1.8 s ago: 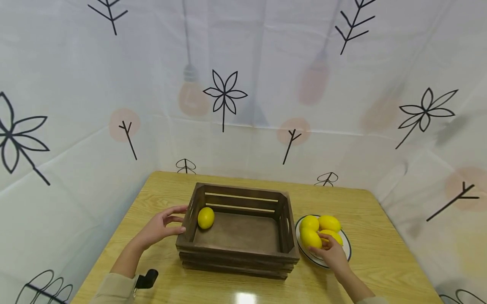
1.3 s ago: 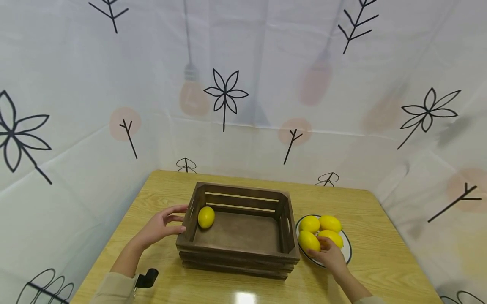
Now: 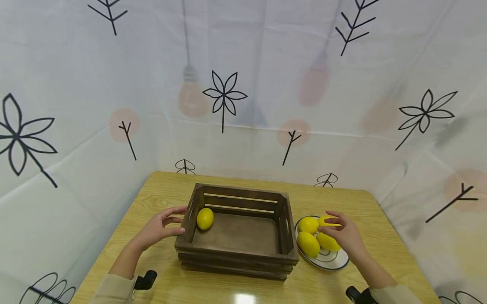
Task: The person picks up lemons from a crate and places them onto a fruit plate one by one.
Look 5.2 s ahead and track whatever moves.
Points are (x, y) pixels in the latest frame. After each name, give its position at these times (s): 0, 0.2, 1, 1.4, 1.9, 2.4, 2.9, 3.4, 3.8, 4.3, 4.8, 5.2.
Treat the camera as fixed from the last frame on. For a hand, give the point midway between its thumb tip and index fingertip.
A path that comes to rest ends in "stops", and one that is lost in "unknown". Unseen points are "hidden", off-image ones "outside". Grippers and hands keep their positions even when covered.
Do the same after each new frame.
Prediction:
right hand: (329, 221) (327, 216) (314, 198) (299, 191) (280, 186) (264, 183) (247, 186) (230, 195) (221, 204) (214, 216) (214, 221) (215, 226)

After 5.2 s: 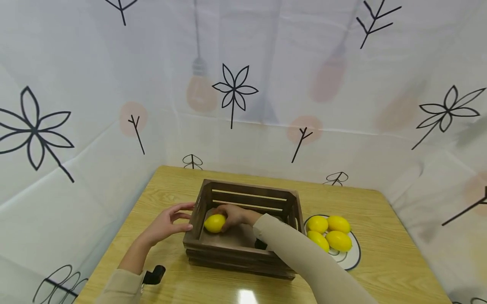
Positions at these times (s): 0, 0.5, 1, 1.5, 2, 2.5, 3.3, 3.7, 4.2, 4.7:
yellow lemon: (215, 223) (213, 221) (212, 218) (213, 208) (215, 201) (221, 195) (240, 193) (250, 194) (266, 195) (284, 194)
right hand: (223, 224) (222, 223) (221, 218) (222, 210) (224, 202) (230, 195) (248, 194) (258, 196) (274, 196) (292, 196)

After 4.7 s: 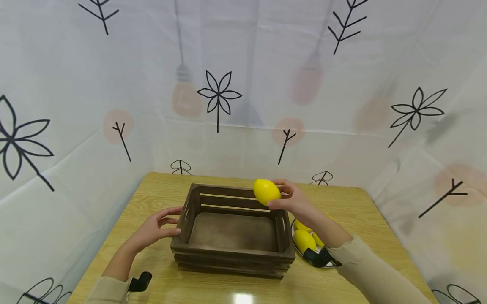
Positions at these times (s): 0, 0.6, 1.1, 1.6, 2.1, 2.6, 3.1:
yellow lemon: (266, 192) (287, 195) (298, 199) (309, 205) (317, 214) (323, 226) hidden
right hand: (275, 194) (295, 197) (306, 202) (318, 207) (326, 216) (333, 229) unknown

